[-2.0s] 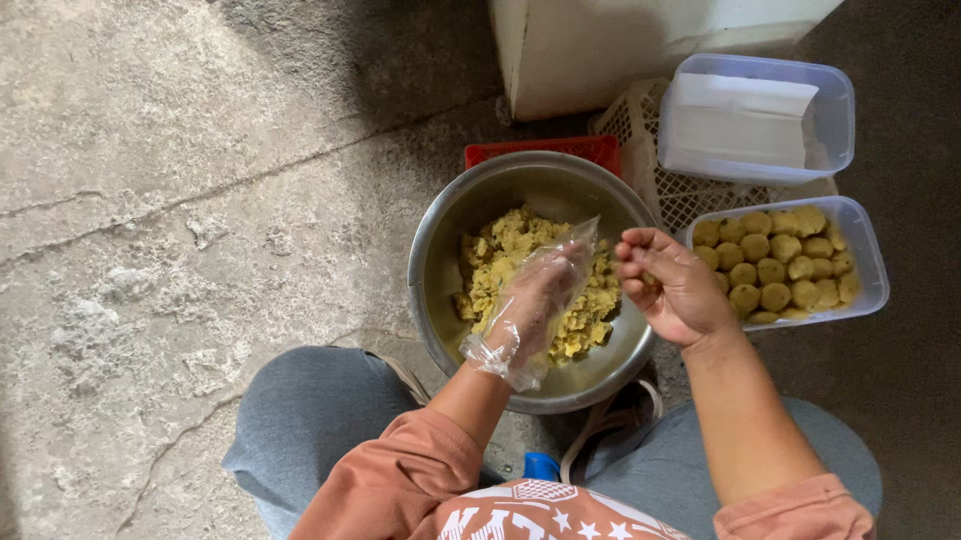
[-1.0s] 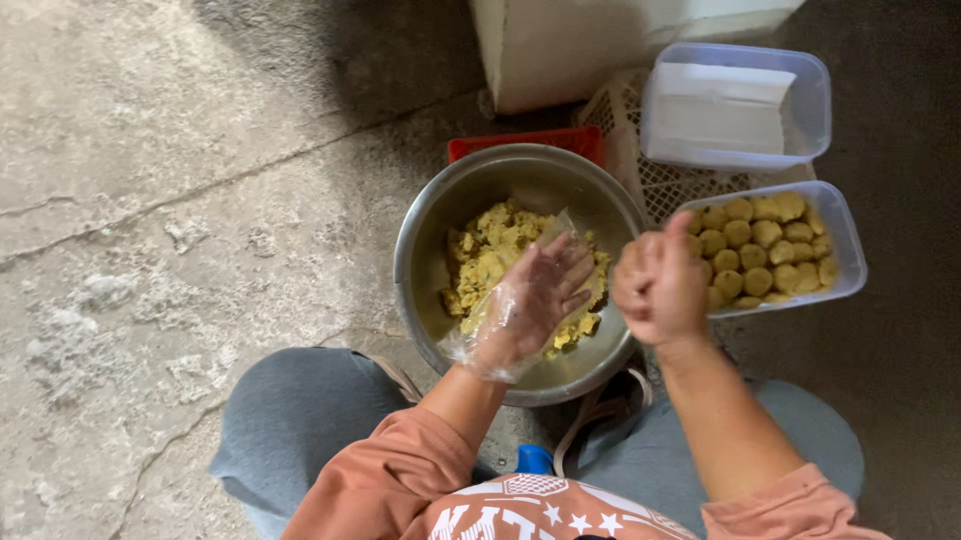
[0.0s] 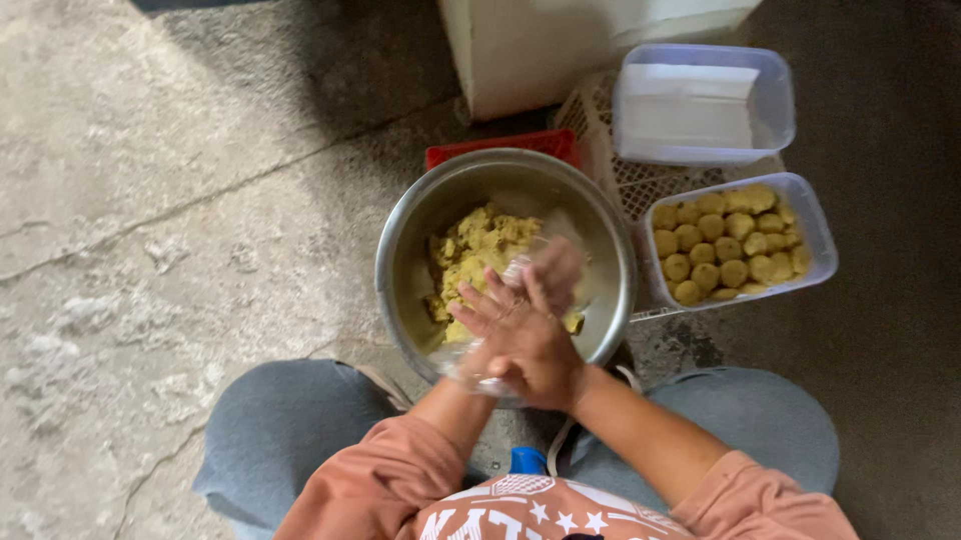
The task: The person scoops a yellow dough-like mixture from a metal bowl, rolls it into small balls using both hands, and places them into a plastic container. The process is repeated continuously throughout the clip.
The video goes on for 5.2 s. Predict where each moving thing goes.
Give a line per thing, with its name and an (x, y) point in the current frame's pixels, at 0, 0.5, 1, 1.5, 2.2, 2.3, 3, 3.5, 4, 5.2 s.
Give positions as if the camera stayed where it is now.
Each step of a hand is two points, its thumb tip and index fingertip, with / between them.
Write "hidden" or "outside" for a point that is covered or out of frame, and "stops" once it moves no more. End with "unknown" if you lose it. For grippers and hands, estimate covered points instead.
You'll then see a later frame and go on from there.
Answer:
yellow dough ball: hidden hidden (512, 307) (688, 211) hidden hidden hidden hidden hidden hidden
yellow dough ball: hidden hidden hidden hidden hidden hidden (574, 276) (554, 283) (583, 264) (591, 271)
left hand: (510, 273)/(553, 248) (523, 302)/(541, 239) (471, 242)/(525, 209) (477, 242)/(521, 217) (484, 230)/(511, 211) (483, 228)/(511, 207) (542, 270)/(541, 258) stops
right hand: (497, 347)/(469, 277) (499, 343)/(477, 292) (510, 319)/(509, 286) (682, 220)/(683, 205) (611, 299)/(608, 264) (568, 329)/(570, 266) (590, 266)/(576, 263) (551, 295)/(545, 247) (578, 263)/(567, 246) (566, 271)/(568, 254)

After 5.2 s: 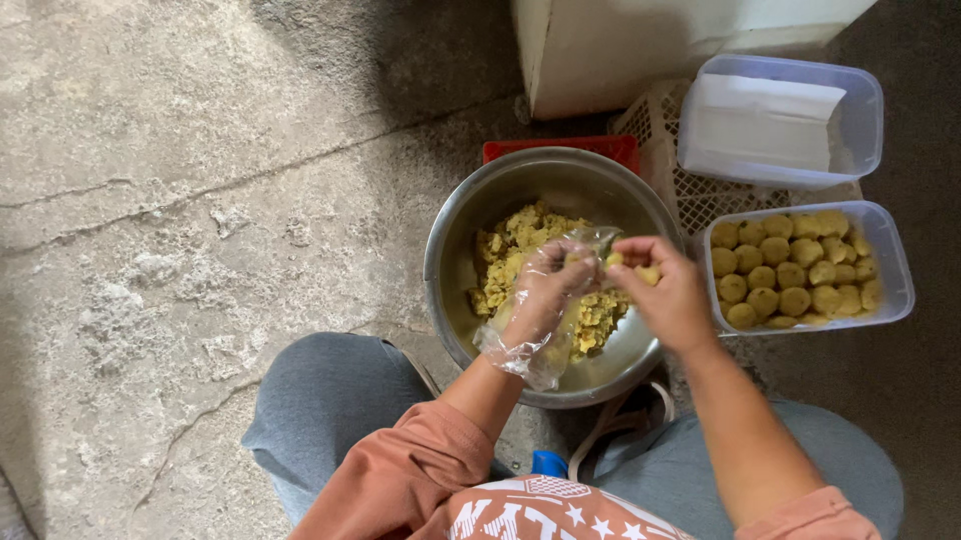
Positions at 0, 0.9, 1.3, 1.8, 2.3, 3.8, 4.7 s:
yellow dough ball: (640, 273) (620, 273) (671, 265) (677, 261) (685, 257) hidden hidden
left hand: (590, 261)/(590, 253) (574, 260)/(574, 253) (575, 257)/(590, 248) (559, 232)/(583, 214) (548, 230)/(588, 217) (563, 239)/(616, 244) (559, 258)/(593, 239)
right hand: (614, 271)/(617, 254) (588, 270)/(592, 257) (655, 235)/(644, 230) (731, 208)/(695, 266) (704, 209)/(677, 228) (606, 267)/(599, 269) (548, 292)/(542, 268)

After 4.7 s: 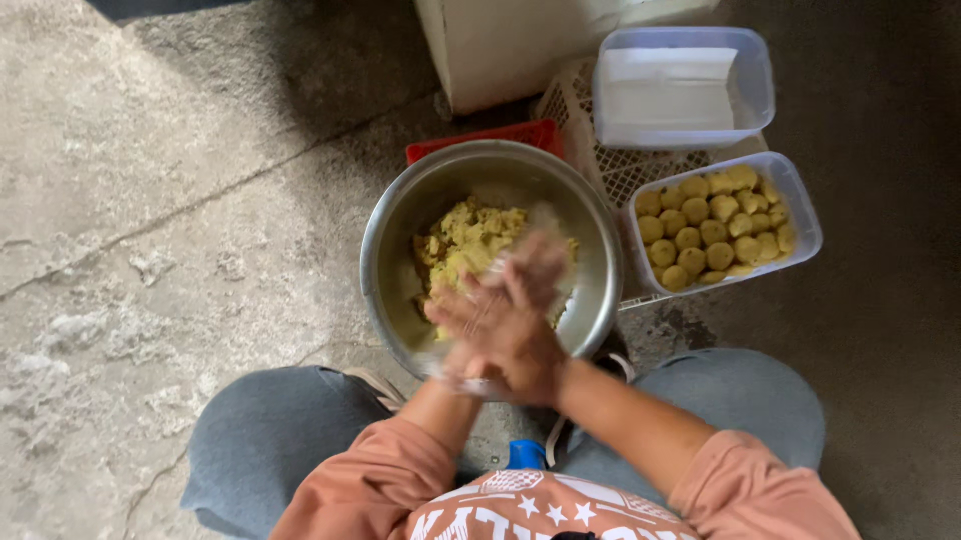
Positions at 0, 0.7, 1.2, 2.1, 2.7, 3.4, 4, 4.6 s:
yellow dough ball: hidden hidden hidden hidden hidden (530, 261) (538, 279) (588, 257)
left hand: (492, 260)/(526, 234) (484, 246)/(539, 225) (437, 237)/(480, 207) (454, 236)/(485, 214) (454, 235)/(485, 213) (508, 252)/(523, 228) (529, 263)/(532, 250) (499, 257)/(502, 246)
right hand: (483, 297)/(475, 274) (552, 300)/(513, 256) (484, 335)/(464, 309) (766, 163)/(776, 149) (568, 262)/(559, 247) (545, 275)/(526, 238) (530, 291)/(521, 248) (612, 230)/(584, 238)

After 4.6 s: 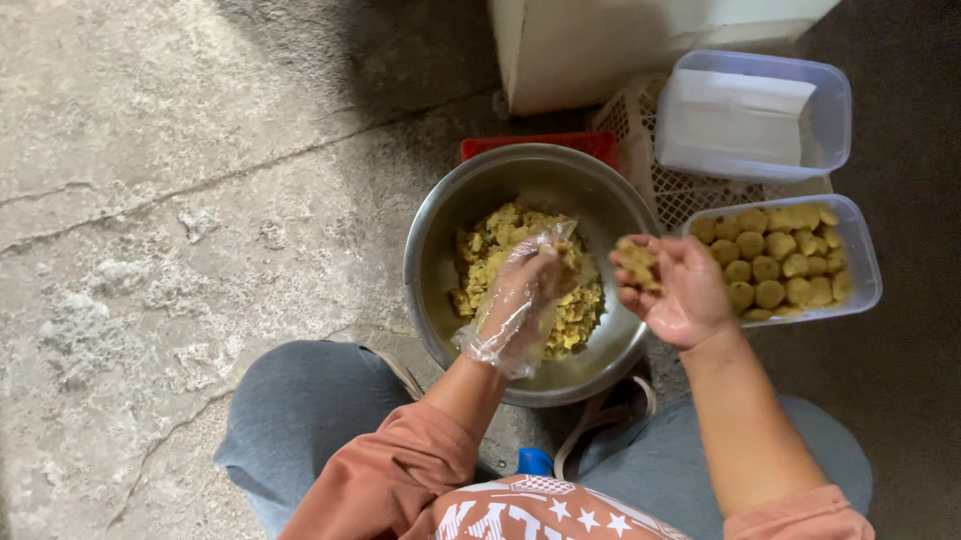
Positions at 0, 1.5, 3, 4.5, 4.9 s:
yellow dough ball: (638, 266) (625, 269) hidden (554, 312) (544, 313)
left hand: (550, 253)/(553, 243) (579, 261)/(573, 258) (584, 295)/(598, 226) (522, 241)/(580, 221) (507, 228)/(560, 202)
right hand: (668, 242)/(636, 247) (604, 274)/(599, 253) (575, 297)/(525, 269) (611, 290)/(573, 244) (537, 330)/(545, 297)

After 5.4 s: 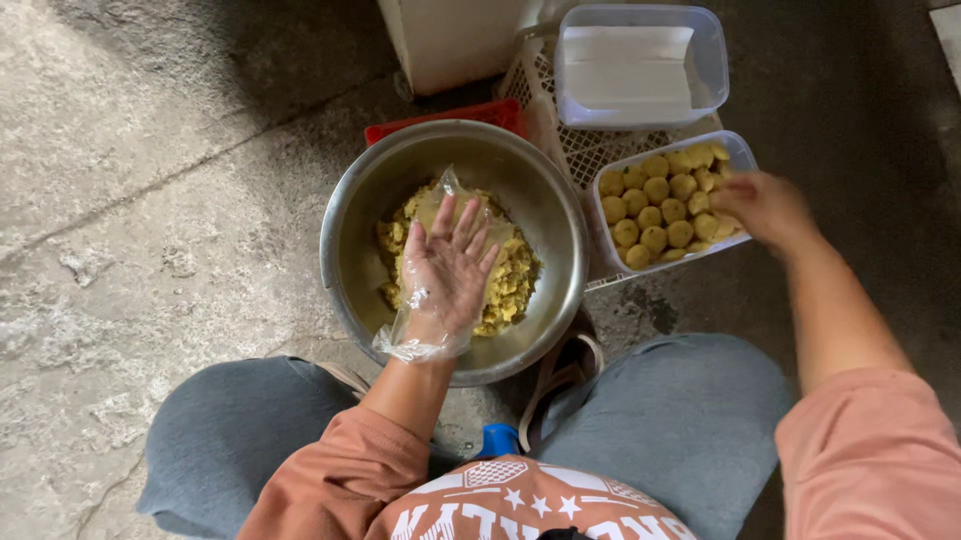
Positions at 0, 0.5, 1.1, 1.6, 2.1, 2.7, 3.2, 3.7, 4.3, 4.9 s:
yellow dough ball: hidden hidden (475, 263) (422, 299) (482, 264) (528, 250) (473, 274) (533, 244) (545, 255) hidden
left hand: (413, 223)/(455, 193) (403, 221)/(444, 191) (457, 246)/(445, 223) (492, 250)/(494, 233) (492, 245)/(493, 243) (485, 239)/(500, 233) (492, 241)/(494, 229) (493, 258)/(505, 230) (450, 217)/(482, 198) (450, 223)/(509, 214)
right hand: (711, 202)/(723, 187) (734, 197)/(742, 184) (496, 260)/(498, 246) (500, 276)/(485, 235) (518, 256)/(514, 221) (551, 221)/(532, 211) (502, 262)/(500, 237) (563, 203)/(555, 209) (618, 165)/(593, 235) (535, 239)/(520, 246)

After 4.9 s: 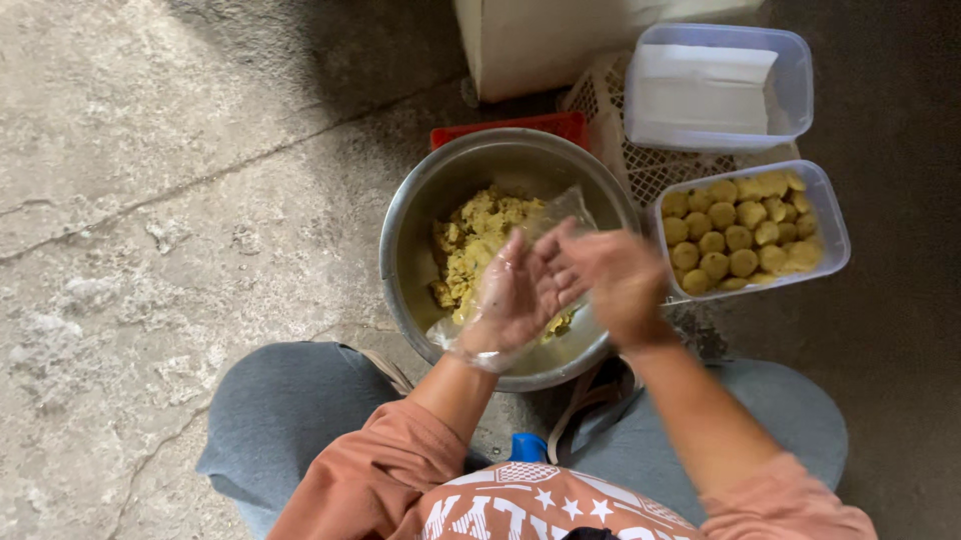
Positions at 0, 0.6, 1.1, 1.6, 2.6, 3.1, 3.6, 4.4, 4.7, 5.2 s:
yellow dough ball: hidden hidden hidden (524, 309) (638, 240) (798, 233) (790, 237) stops
yellow dough ball: hidden hidden hidden hidden hidden hidden hidden (565, 262) (565, 275) (608, 254)
left hand: (515, 227)/(572, 225) (523, 237)/(573, 224) (552, 265)/(579, 236) (502, 235)/(566, 215) (507, 235)/(534, 226) (506, 228)/(529, 221) (502, 217)/(518, 207) (552, 258)/(565, 237) (550, 254)/(558, 240) (546, 253)/(546, 245)
right hand: (603, 252)/(583, 258) (531, 279)/(522, 207) (526, 307)/(518, 221) (566, 284)/(536, 237) (637, 256)/(631, 239) (796, 231)/(809, 228) (551, 312)/(532, 287) (562, 281)/(561, 240) (554, 289)/(552, 239) (616, 233)/(595, 231)

